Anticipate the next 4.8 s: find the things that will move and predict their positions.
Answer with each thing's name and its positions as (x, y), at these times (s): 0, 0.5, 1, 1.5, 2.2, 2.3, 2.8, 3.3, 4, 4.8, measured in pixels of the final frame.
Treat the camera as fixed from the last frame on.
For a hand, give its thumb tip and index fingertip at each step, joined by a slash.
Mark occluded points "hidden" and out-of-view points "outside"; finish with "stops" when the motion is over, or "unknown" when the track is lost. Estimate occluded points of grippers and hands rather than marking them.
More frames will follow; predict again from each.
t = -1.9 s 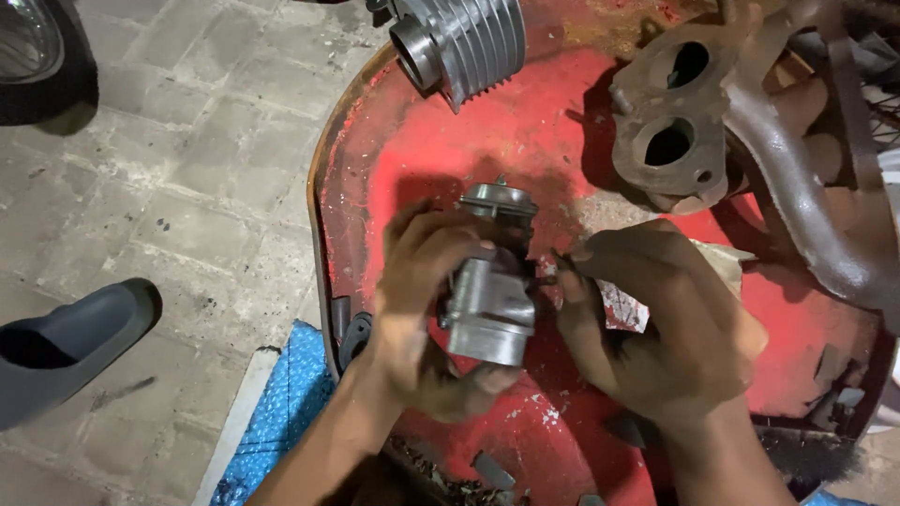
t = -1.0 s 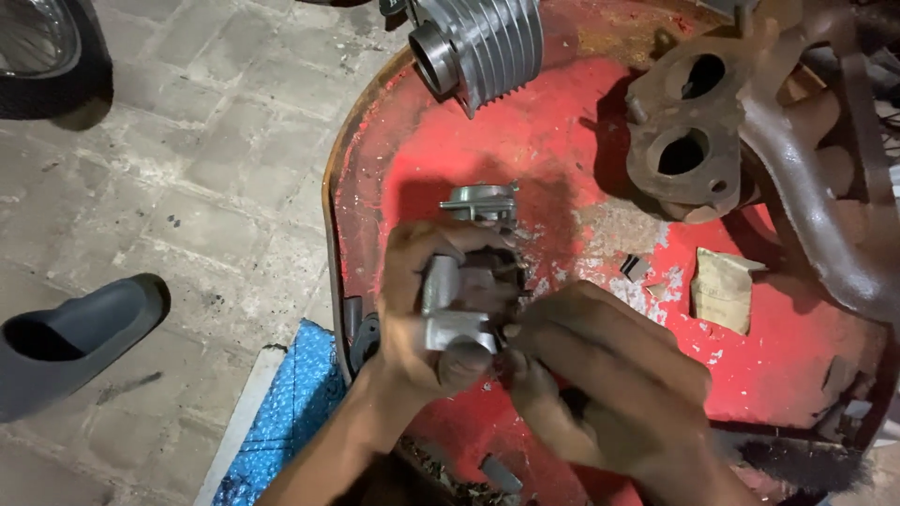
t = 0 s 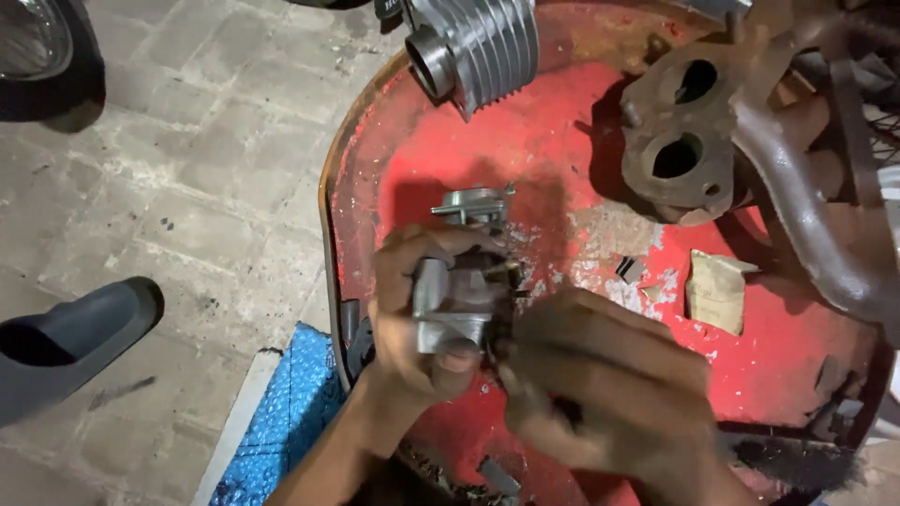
silver metal carburetor: (463, 282) (468, 285) (469, 285) (473, 289) (471, 289) (476, 287) (476, 289) (479, 289) (479, 291) (494, 292)
left hand: (460, 355)/(447, 251) (473, 366)/(505, 252) (480, 360)/(505, 253) (493, 363)/(508, 256) (493, 364)/(515, 260) (493, 371)/(484, 245) (494, 367)/(475, 255) (493, 380)/(477, 246) (518, 390)/(469, 252) (521, 371)/(529, 276)
right hand: (505, 364)/(511, 362) (526, 344)/(532, 353) (520, 351)/(531, 362) (520, 381)/(528, 372) (525, 365)/(526, 355) (539, 341)/(539, 337) (536, 349)/(537, 336) (546, 357)/(540, 326) (551, 351)/(542, 328) (545, 342)/(541, 343)

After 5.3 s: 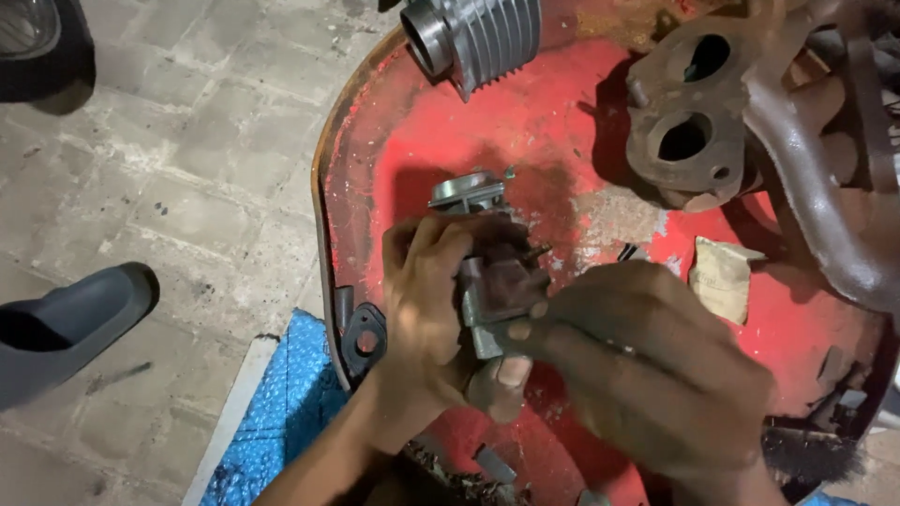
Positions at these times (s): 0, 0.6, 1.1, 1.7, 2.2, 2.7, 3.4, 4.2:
silver metal carburetor: (498, 278) (523, 274) (546, 280) (563, 285) (562, 287) (567, 287) (561, 286) (566, 280)
dark gray sandpaper piece: hidden hidden hidden hidden (616, 373) (617, 356) (606, 364) (635, 318)
left hand: (525, 358)/(520, 254) (558, 355)/(518, 249) (584, 379)/(549, 233) (596, 384)/(556, 268) (593, 407)/(553, 256) (616, 376)/(557, 250) (605, 363)/(553, 254) (607, 354)/(559, 259)
right hand: (548, 325)/(518, 333) (610, 297)/(583, 322) (599, 323)/(593, 323) (620, 344)/(585, 336) (634, 351)/(614, 349) (623, 335)/(617, 323) (614, 325)/(594, 343) (671, 291)/(647, 298)

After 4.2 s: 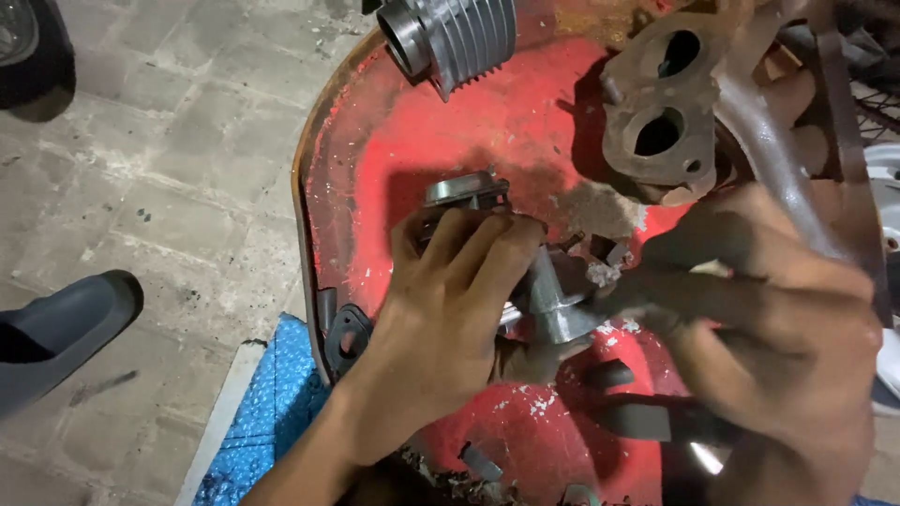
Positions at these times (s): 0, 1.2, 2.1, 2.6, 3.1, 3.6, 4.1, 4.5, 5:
silver metal carburetor: (540, 273) (449, 291) (460, 302) (495, 312) (524, 326) (536, 348) (524, 342) (512, 325) (511, 325)
dark gray sandpaper piece: (607, 308) (525, 283) (491, 326) hidden hidden hidden hidden hidden hidden
left hand: (582, 345)/(533, 253) (444, 377)/(454, 245) (444, 395)/(477, 254) (479, 426)/(520, 277) (497, 457)/(544, 292) (508, 472)/(559, 310) (505, 458)/(548, 303) (501, 410)/(531, 286) (504, 420)/(530, 281)
right hand: (641, 281)/(619, 288) (541, 286)/(553, 267) (508, 327)/(504, 304) (528, 327)/(535, 321) (563, 324)/(581, 336) (576, 344)/(591, 344) (569, 342)/(580, 353) (554, 328)/(584, 335) (555, 354)/(581, 355)

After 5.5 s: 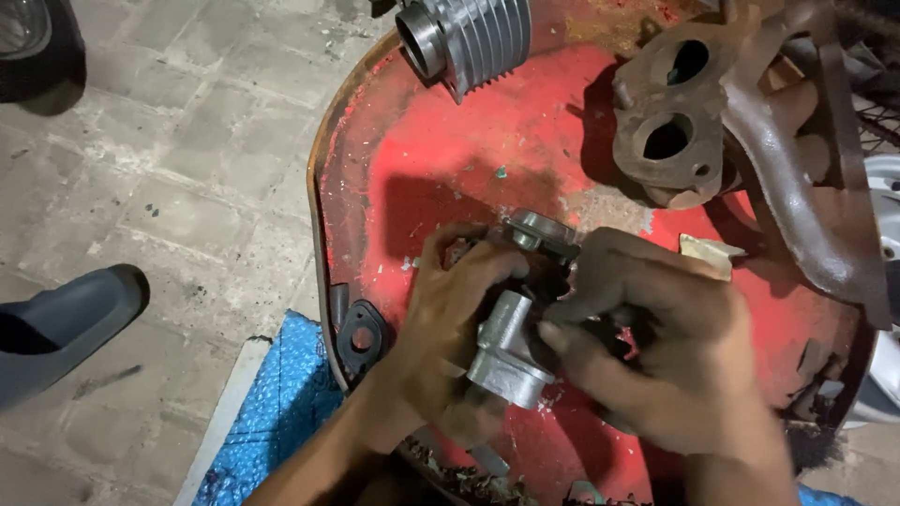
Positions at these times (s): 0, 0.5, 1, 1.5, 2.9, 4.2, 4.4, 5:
silver metal carburetor: (516, 316) (520, 319) (509, 314) (513, 315) (534, 334) (534, 349) stops
dark gray sandpaper piece: hidden hidden hidden hidden hidden (530, 371) (555, 351) (556, 366)
left hand: (494, 402)/(532, 270) (503, 411)/(535, 275) (490, 392)/(526, 272) (498, 380)/(536, 277) (515, 440)/(555, 299) (529, 440)/(568, 273) (574, 337)/(560, 272) (558, 389)/(581, 303)
right hand: (544, 323)/(574, 326) (542, 335)/(562, 333) (543, 349)/(564, 350) (547, 345)/(567, 347) (557, 338)/(575, 333) (543, 388)/(554, 351) (553, 353)/(582, 338) (561, 340)/(574, 347)

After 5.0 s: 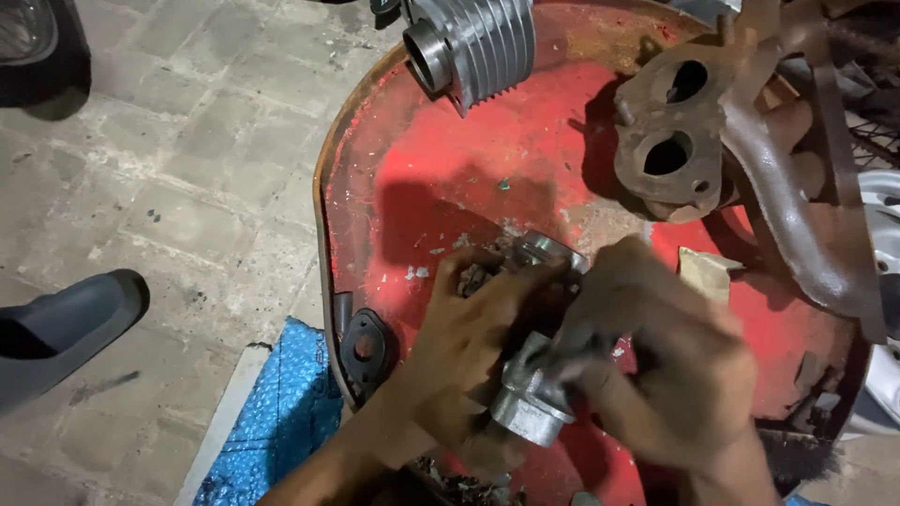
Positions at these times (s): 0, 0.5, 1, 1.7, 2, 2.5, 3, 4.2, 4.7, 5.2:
silver metal carburetor: (534, 350) (528, 348) (530, 345) (540, 347) (494, 313) (495, 317) (492, 314) (490, 315) stops
dark gray sandpaper piece: (551, 365) (530, 383) (551, 345) (564, 297) (547, 290) (548, 279) (557, 297) (547, 402) (563, 406) (579, 386)
left hand: (553, 389)/(576, 305) (535, 414)/(557, 266) (524, 413)/(561, 283) (504, 451)/(554, 281) (447, 394)/(491, 288) (453, 390)/(507, 284) (455, 384)/(491, 275) (448, 396)/(494, 280) (447, 393)/(496, 289) (450, 386)/(494, 286)
right hand: (556, 340)/(569, 348) (533, 364)/(547, 363) (567, 329)/(570, 319) (576, 293)/(593, 283) (573, 274)/(576, 272) (555, 283)/(566, 271) (564, 298)/(571, 289) (545, 365)/(550, 334) (554, 368)/(552, 354) (560, 349)/(548, 348)

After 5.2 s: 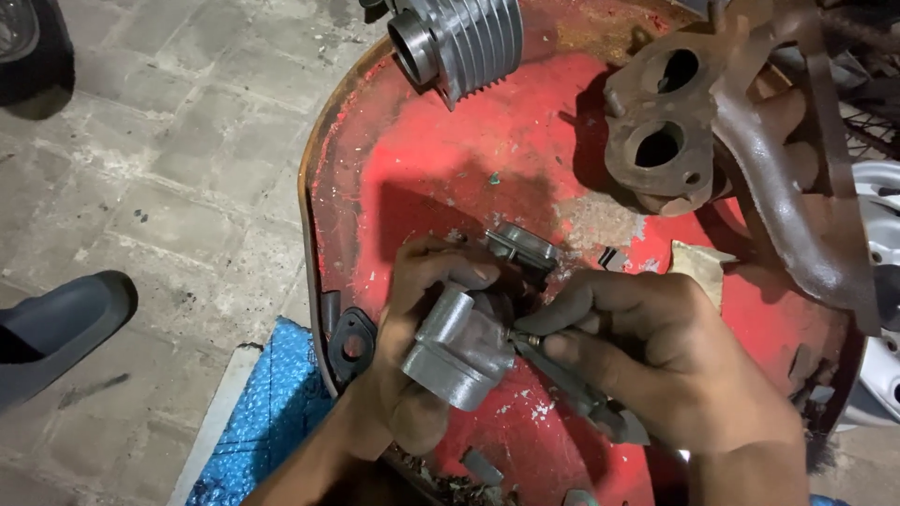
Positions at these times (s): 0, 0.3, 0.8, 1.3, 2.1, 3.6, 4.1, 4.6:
dark gray sandpaper piece: (574, 385) (576, 391) (573, 354) (571, 331) (552, 330) (561, 394) (555, 397) (566, 359)
left hand: (437, 389)/(486, 284) (431, 394)/(482, 286) (420, 409)/(501, 294) (434, 384)/(482, 293) (433, 391)/(485, 291) (414, 416)/(486, 289) (432, 388)/(476, 288) (422, 399)/(474, 293)
right hand: (554, 347)/(542, 347) (550, 336)/(527, 340) (572, 333)/(557, 317) (629, 358)/(545, 299) (543, 336)/(539, 334) (545, 353)/(529, 345) (537, 362)/(523, 354) (566, 333)/(556, 312)

